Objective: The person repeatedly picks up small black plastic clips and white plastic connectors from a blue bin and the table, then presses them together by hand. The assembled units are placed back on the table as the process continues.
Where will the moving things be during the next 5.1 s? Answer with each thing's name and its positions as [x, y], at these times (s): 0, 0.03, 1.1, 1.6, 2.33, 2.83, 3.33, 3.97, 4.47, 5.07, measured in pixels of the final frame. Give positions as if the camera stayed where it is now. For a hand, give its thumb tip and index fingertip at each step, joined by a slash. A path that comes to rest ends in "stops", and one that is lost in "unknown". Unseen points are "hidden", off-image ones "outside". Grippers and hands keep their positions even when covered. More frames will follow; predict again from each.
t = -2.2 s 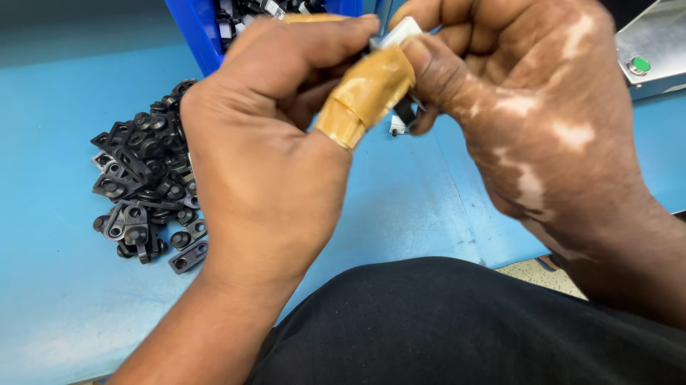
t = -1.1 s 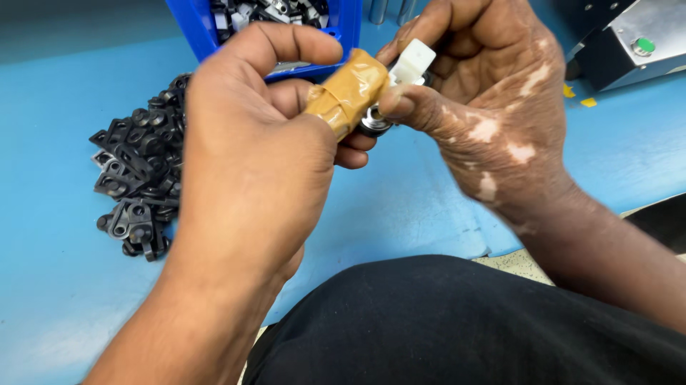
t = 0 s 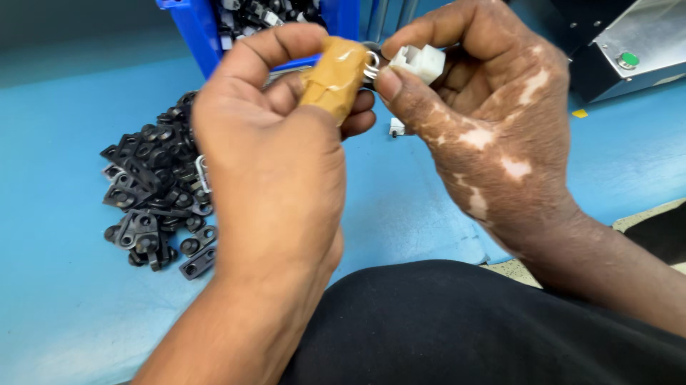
white connector with metal tab: [418, 63] [419, 58] [380, 157] hidden hidden hidden hidden hidden hidden hidden
black plastic clip: [371, 66] [369, 57] [364, 149] hidden hidden hidden hidden hidden hidden hidden
white connector with metal tab: [397, 127] [397, 127] [397, 127] [397, 127] [378, 86] [342, 56] [354, 44] [339, 48] [347, 49] [351, 44]
black plastic clip: hidden hidden hidden hidden [353, 103] [322, 75] [311, 59] [341, 81] [322, 78] [334, 43]
left hand: [337, 78]/[318, 38] [336, 80]/[319, 38] [316, 138]/[336, 121] [296, 142]/[293, 123] [315, 150]/[326, 92] [271, 65]/[311, 83] [288, 57]/[322, 57] [285, 120]/[293, 81] [294, 51]/outside [321, 7]/[320, 18]
right hand: [385, 75]/[401, 44] [386, 73]/[404, 41] [358, 195]/[368, 144] [403, 107]/[405, 85] [367, 107]/[369, 72] [352, 80]/[361, 53] [395, 57]/[397, 42] [358, 51]/[371, 38] [376, 56]/[388, 59] [383, 35]/[400, 62]

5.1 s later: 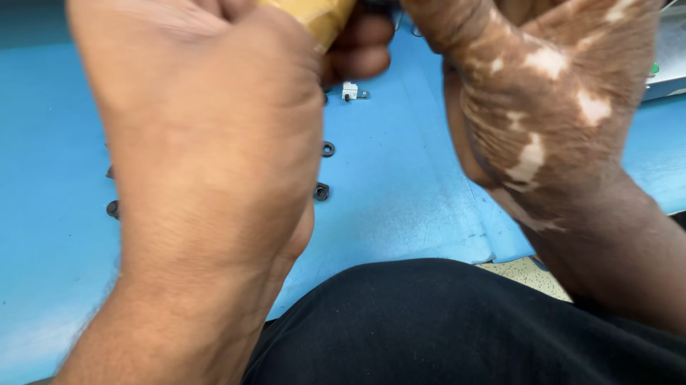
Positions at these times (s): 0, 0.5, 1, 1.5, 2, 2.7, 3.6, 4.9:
white connector with metal tab: [402, 2] outside [423, 9] [396, 59] hidden hidden hidden hidden
black plastic clip: [377, 5] [361, 14] [381, 5] [374, 59] hidden hidden hidden hidden
white connector with metal tab: [350, 92] [350, 92] [350, 92] [350, 92] [350, 92] [385, 7] outside hidden
black plastic clip: hidden hidden hidden hidden hidden [354, 101] [368, 82] [366, 61]
left hand: outside outside/[346, 8] outside [321, 100]/[331, 8] [326, 127]/[315, 116] [327, 116]/[348, 73] [348, 100]/[360, 60] [345, 29]/[379, 39]
right hand: [431, 1]/[443, 36] [407, 36]/[428, 13] [394, 70]/[441, 29] [343, 128]/[375, 66] [385, 53]/[384, 24] [372, 80]/[367, 81] [382, 73]/[378, 41] [429, 46]/[434, 15]

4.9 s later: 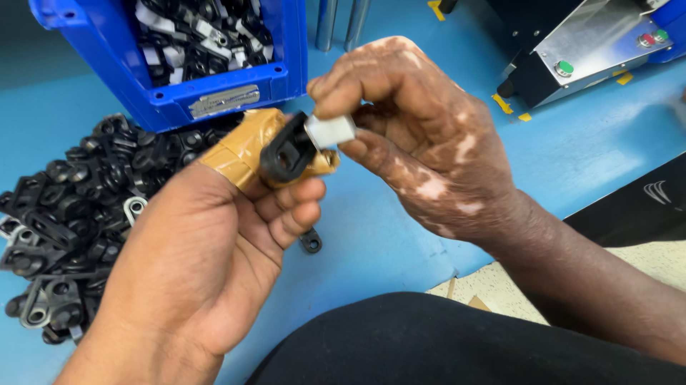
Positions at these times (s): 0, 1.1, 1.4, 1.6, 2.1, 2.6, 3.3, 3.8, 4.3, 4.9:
white connector with metal tab: hidden [321, 138] [305, 170] hidden hidden hidden hidden hidden hidden hidden
black plastic clip: [287, 151] [343, 161] [309, 159] [316, 187] [335, 131] [324, 150] [320, 147] [333, 137] hidden hidden
white connector with metal tab: hidden hidden [291, 208] [291, 208] [291, 208] [291, 208] [291, 208] [291, 208] [291, 208] [305, 168]
left hand: [259, 127]/[298, 128] [305, 147]/[303, 92] [280, 162]/[279, 98] [316, 112]/[315, 58] [287, 173]/[286, 131] [289, 147]/[284, 89] [292, 131]/[280, 85] [298, 187]/[284, 119] [246, 204]/[237, 178] [223, 170]/[236, 144]
right hand: [340, 146]/[338, 119] [361, 125]/[359, 103] [317, 166]/[334, 111] [328, 169]/[339, 109] [358, 150]/[373, 125] [345, 129]/[357, 132] [306, 224]/[347, 138] [330, 225]/[374, 130] [307, 132]/[309, 84] [294, 187]/[288, 157]

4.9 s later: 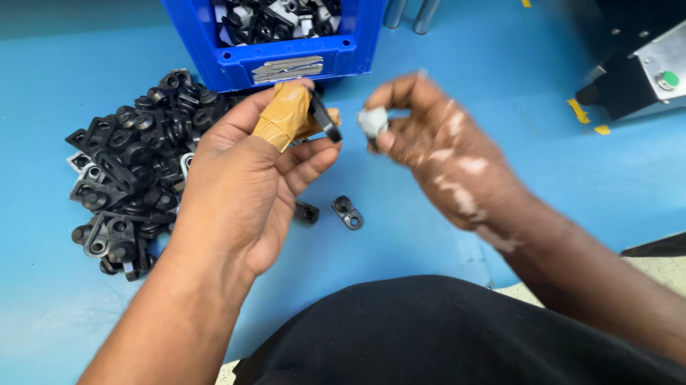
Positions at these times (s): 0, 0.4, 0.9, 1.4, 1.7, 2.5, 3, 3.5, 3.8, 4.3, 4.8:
white connector with metal tab: [373, 122] [413, 64] [446, 30] [433, 57] [488, 33] [376, 49] [280, 63] [234, 143] [268, 115] [335, 114] hidden
black plastic clip: [325, 115] [355, 62] [419, 97] [396, 99] [441, 69] [412, 57] outside [206, 155] [248, 138] [306, 114] hidden
black plastic clip: [307, 213] [307, 213] [307, 213] [307, 213] [307, 213] [307, 213] [307, 213] [307, 213] [307, 213] [307, 213] [293, 178]
left hand: [293, 113]/[306, 88] [318, 91]/[357, 88] [389, 75]/outside [383, 64]/[372, 20] [353, 93]/[336, 73] [368, 57]/outside [211, 100]/[172, 11] [198, 74]/outside [238, 105]/[220, 17] [251, 124]/[274, 99] [310, 190]/[293, 174]
right hand: [361, 140]/[358, 108] [420, 92]/[435, 62] [442, 63]/[450, 24] [422, 104]/[448, 42] [453, 59]/outside [450, 38]/[471, 18] [218, 102]/[246, 49] [184, 210]/[219, 77] [201, 177]/[279, 68] [298, 158]/[314, 84] [332, 179]/[333, 142]

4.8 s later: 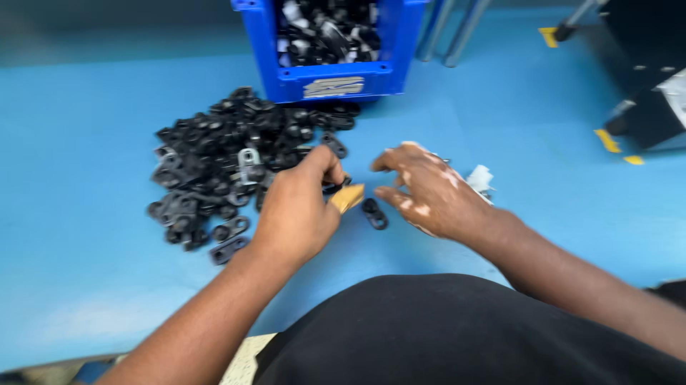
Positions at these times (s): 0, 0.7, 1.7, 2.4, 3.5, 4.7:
white connector with metal tab: hidden [399, 123] [457, 81] hidden [456, 74] [462, 82]
black plastic clip: [337, 185] [391, 154] [435, 118] [484, 112] [426, 90] [428, 116]
left hand: [352, 196]/[339, 180] [364, 145]/[380, 142] [417, 108]/[423, 60] [446, 80]/[470, 37] [390, 108]/[404, 48] [395, 119]/[415, 58]
right hand: [374, 188]/[377, 155] [390, 145]/[406, 113] [462, 92]/[467, 71] [463, 100]/[471, 76] [463, 93]/[466, 80] [439, 105]/[436, 79]

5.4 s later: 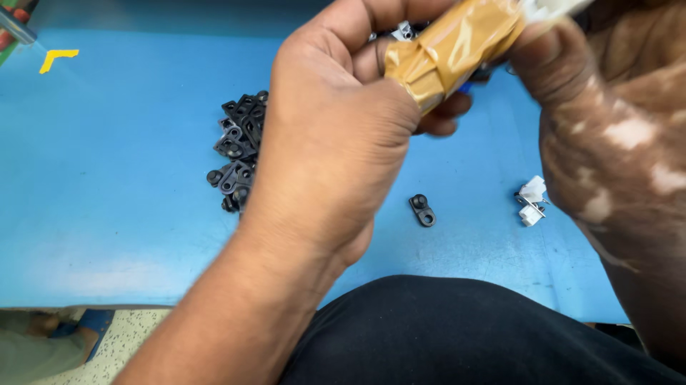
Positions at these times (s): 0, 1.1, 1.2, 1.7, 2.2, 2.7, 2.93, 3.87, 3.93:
white connector with metal tab: [555, 7] [601, 92] [616, 90] [621, 98] hidden hidden hidden hidden hidden
black plastic clip: [485, 73] [569, 101] [589, 82] hidden hidden hidden hidden hidden hidden
white connector with metal tab: [535, 186] [535, 186] [535, 186] [535, 186] [535, 186] [486, 152] [501, 119] [576, 41] [576, 42]
black plastic clip: [422, 210] [422, 210] [422, 210] [422, 210] [419, 200] [430, 181] [459, 142] [540, 78] [530, 75]
white connector with metal tab: [531, 215] [531, 215] [531, 215] [531, 215] [531, 215] [495, 206] [512, 214] stops
white connector with metal tab: [530, 194] [530, 194] [530, 194] [530, 194] [530, 194] [482, 190] [494, 193] stops
left hand: [438, 57]/[449, 5] [590, 70]/outside [563, 82]/outside [511, 122]/[544, 53] [396, 200]/[409, 184] [411, 180]/[424, 160] [428, 132]/[446, 137] [507, 59]/outside [509, 55]/outside
right hand: [524, 36]/[525, 41] [552, 130]/[630, 73] [556, 132]/[637, 78] [494, 176]/[534, 96] [566, 124]/[576, 118] [468, 159]/[458, 148] [490, 137]/[494, 99] [583, 59]/[591, 37] [579, 65]/[586, 38]

